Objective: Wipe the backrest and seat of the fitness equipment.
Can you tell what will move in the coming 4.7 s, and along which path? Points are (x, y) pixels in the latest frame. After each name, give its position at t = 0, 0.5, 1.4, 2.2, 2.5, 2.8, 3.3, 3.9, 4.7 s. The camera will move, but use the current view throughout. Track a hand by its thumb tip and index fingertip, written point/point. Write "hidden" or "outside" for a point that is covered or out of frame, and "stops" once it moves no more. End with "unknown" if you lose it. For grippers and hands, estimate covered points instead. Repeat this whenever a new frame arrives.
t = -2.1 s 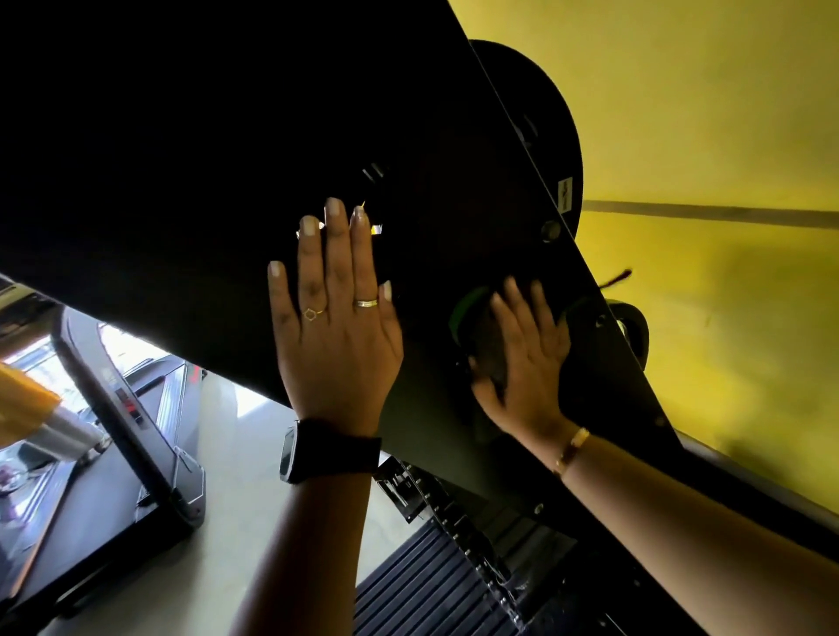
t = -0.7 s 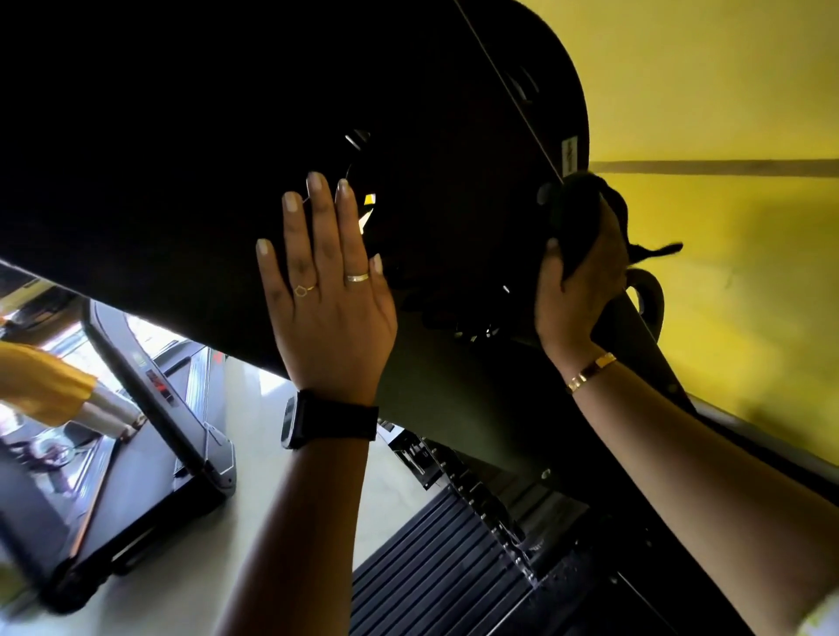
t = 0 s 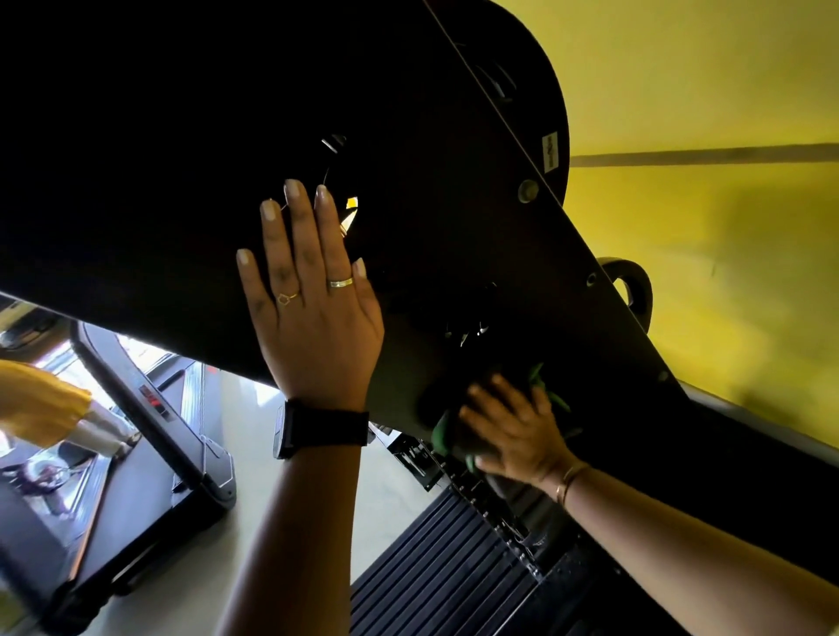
dark cleaning cloth with green trim: (493, 417) (504, 350) (323, 84) (511, 346) (518, 318) (574, 268) (604, 352) (610, 355) (560, 467)
left hand: (346, 253)/(305, 197) (346, 254)/(305, 197) (342, 258)/(290, 198) (349, 256)/(298, 194) (388, 265)/(354, 206) (464, 287)/(449, 228) (510, 332)/(510, 283) (521, 333)/(518, 287) (521, 333)/(518, 287)
right hand: (461, 439)/(458, 391) (479, 352)/(536, 311) (296, 144)/(281, 21) (491, 346)/(521, 290) (497, 314)/(519, 258) (546, 277)/(580, 231) (596, 339)/(626, 326) (610, 347)/(632, 341) (587, 429)/(596, 432)

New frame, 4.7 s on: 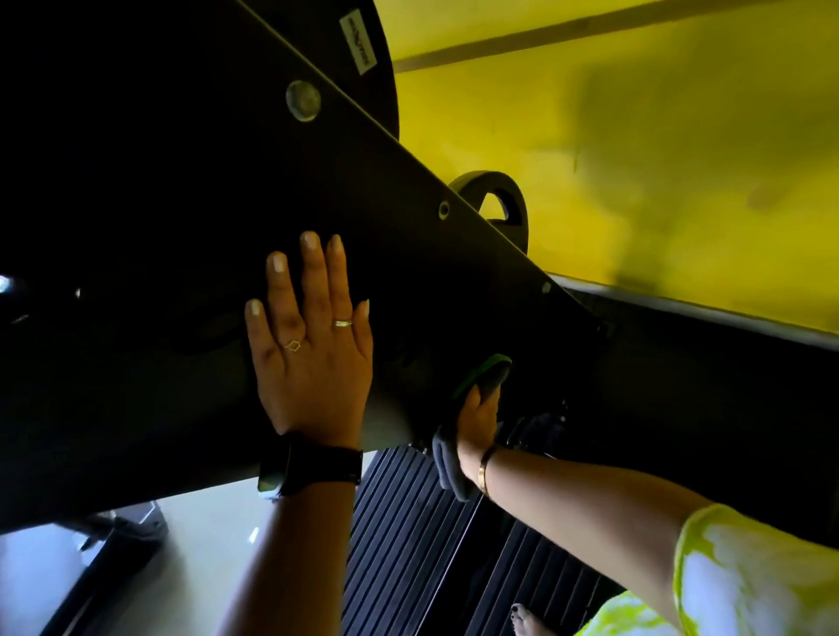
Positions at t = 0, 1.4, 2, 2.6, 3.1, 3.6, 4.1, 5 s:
dark cleaning cloth with green trim: (465, 417) (460, 389) (439, 204) (451, 308) (456, 255) (481, 285) (492, 269) (489, 358)
left hand: (372, 302)/(342, 247) (371, 301)/(338, 249) (375, 302)/(342, 248) (375, 303)/(343, 249) (378, 303)/(346, 249) (376, 303)/(343, 251) (375, 299)/(346, 249) (431, 375)/(415, 332)
right hand: (482, 372)/(494, 366) (452, 375)/(481, 356) (395, 221)/(423, 164) (414, 335)/(429, 287) (428, 263)/(479, 228) (484, 256)/(517, 244) (473, 272)/(501, 247) (472, 362)/(500, 339)

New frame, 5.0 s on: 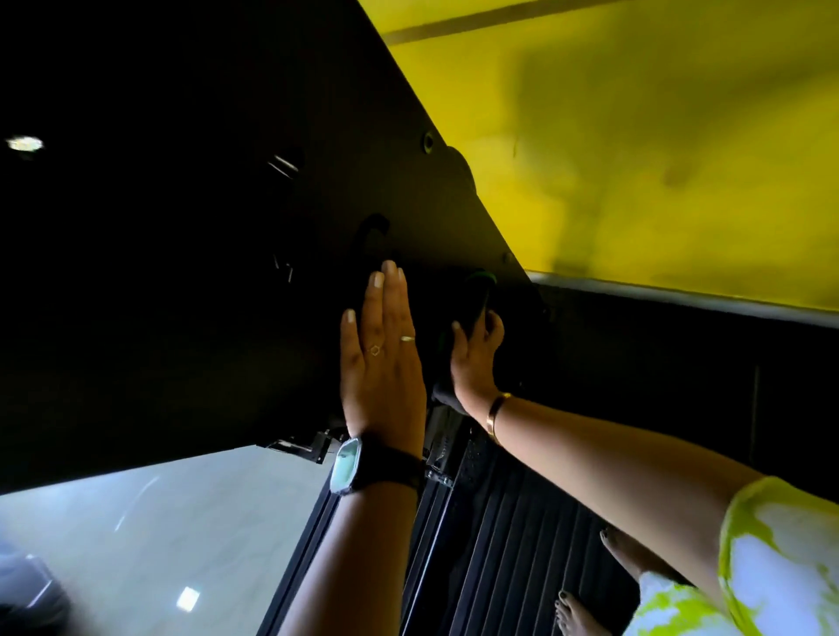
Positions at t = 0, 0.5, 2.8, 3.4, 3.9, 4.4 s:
dark cleaning cloth with green trim: (469, 321) (479, 344) (512, 357) (529, 333) (529, 349) (538, 339)
left hand: (422, 331)/(409, 273) (442, 331)/(434, 286) unknown
right hand: (453, 326)/(477, 302) (448, 356)/(470, 329) (501, 367)/(513, 345) (509, 343)/(523, 323) (516, 346)/(525, 333) (523, 339)/(529, 334)

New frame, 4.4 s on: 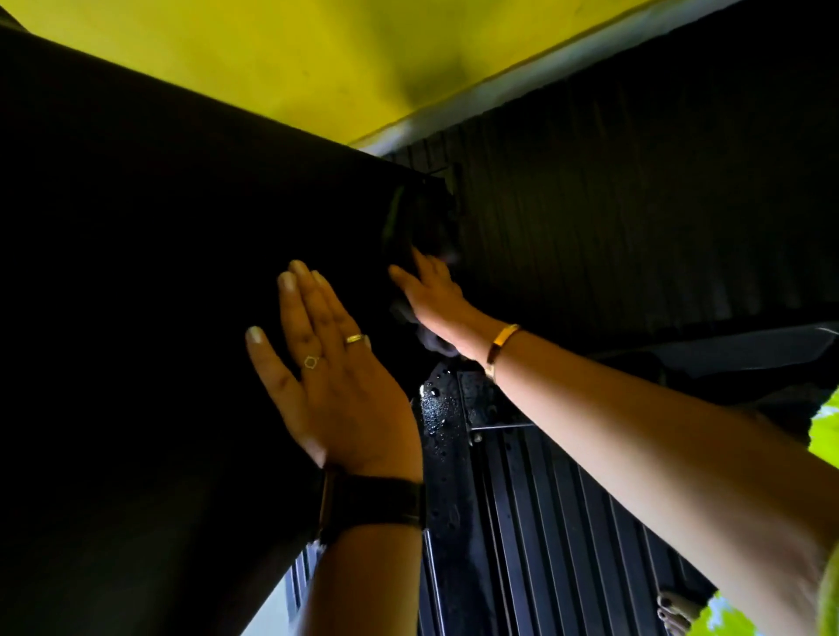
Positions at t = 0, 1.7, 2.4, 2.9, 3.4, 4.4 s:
dark cleaning cloth with green trim: (422, 252) (383, 359) hidden hidden hidden hidden
left hand: (365, 318)/(303, 256) (240, 373)/(94, 255) unknown
right hand: (389, 272)/(404, 249) (308, 406)/(340, 333) unknown

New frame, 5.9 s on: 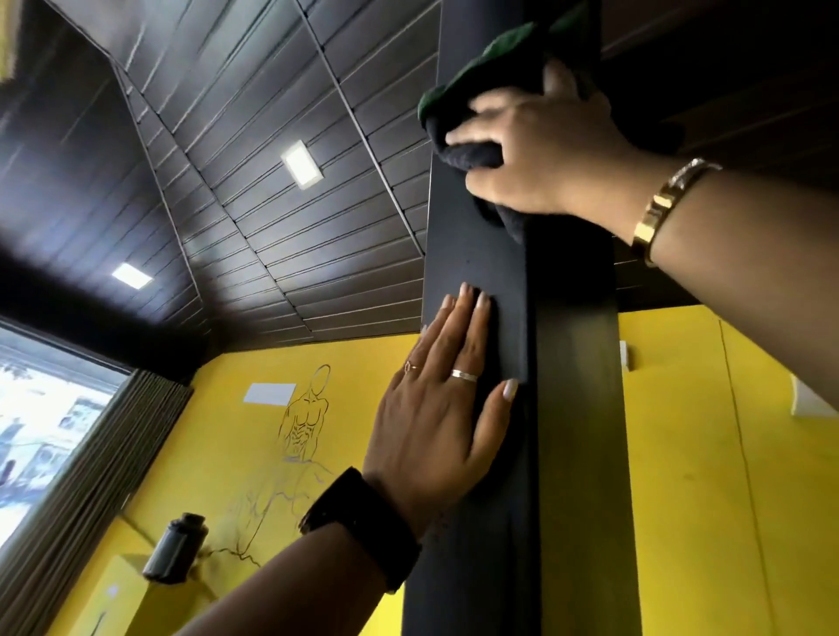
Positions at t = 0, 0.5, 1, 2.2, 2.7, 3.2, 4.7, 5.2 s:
dark cleaning cloth with green trim: (511, 111) (542, 338) (532, 532) outside outside outside outside outside
left hand: (511, 373)/(477, 289) (392, 292)/(392, 247) (482, 368)/(477, 289) (523, 451)/(507, 344) (517, 491)/(513, 381) (534, 556)/(487, 427) outside outside
right hand: (461, 169)/(442, 122) (466, 443)/(457, 399) outside/(446, 581) outside outside outside outside outside

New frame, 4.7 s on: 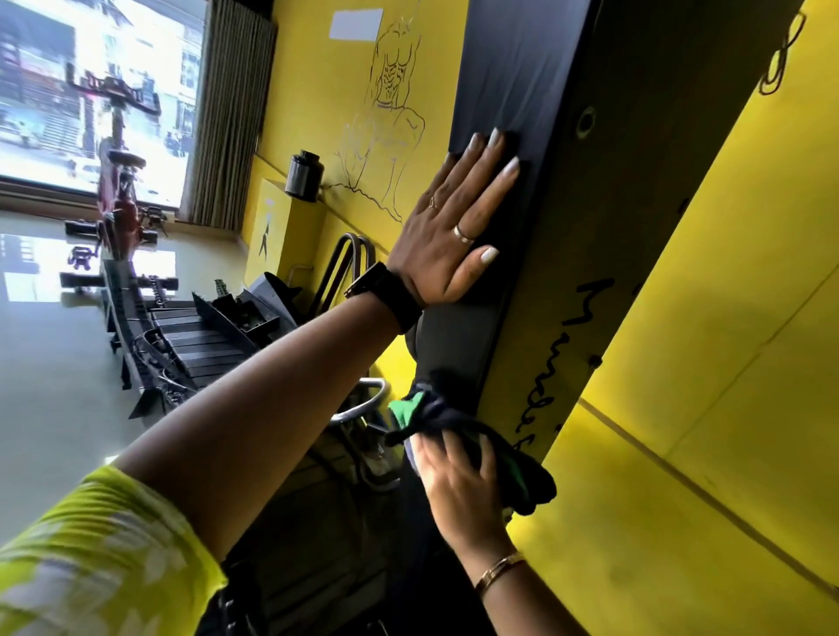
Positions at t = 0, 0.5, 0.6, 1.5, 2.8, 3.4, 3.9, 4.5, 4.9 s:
dark cleaning cloth with green trim: (465, 446) (449, 437) (451, 465) (457, 495) (463, 459) (457, 494) (453, 507) (447, 486) (437, 497)
left hand: (501, 232)/(516, 145) (493, 269)/(497, 190) (490, 274)/(495, 197) (477, 302)/(483, 231) (475, 298)/(480, 233) (474, 308)/(475, 242) (484, 339)/(481, 268) (466, 390)/(483, 342) (442, 407)/(462, 379)
right hand: (435, 458)/(422, 433) (420, 458)/(415, 436) (425, 484)/(420, 463) (430, 515)/(424, 491) (422, 474)/(428, 423) (419, 488)/(418, 435) (425, 505)/(416, 457) (410, 485)/(408, 441) (402, 488)/(410, 455)

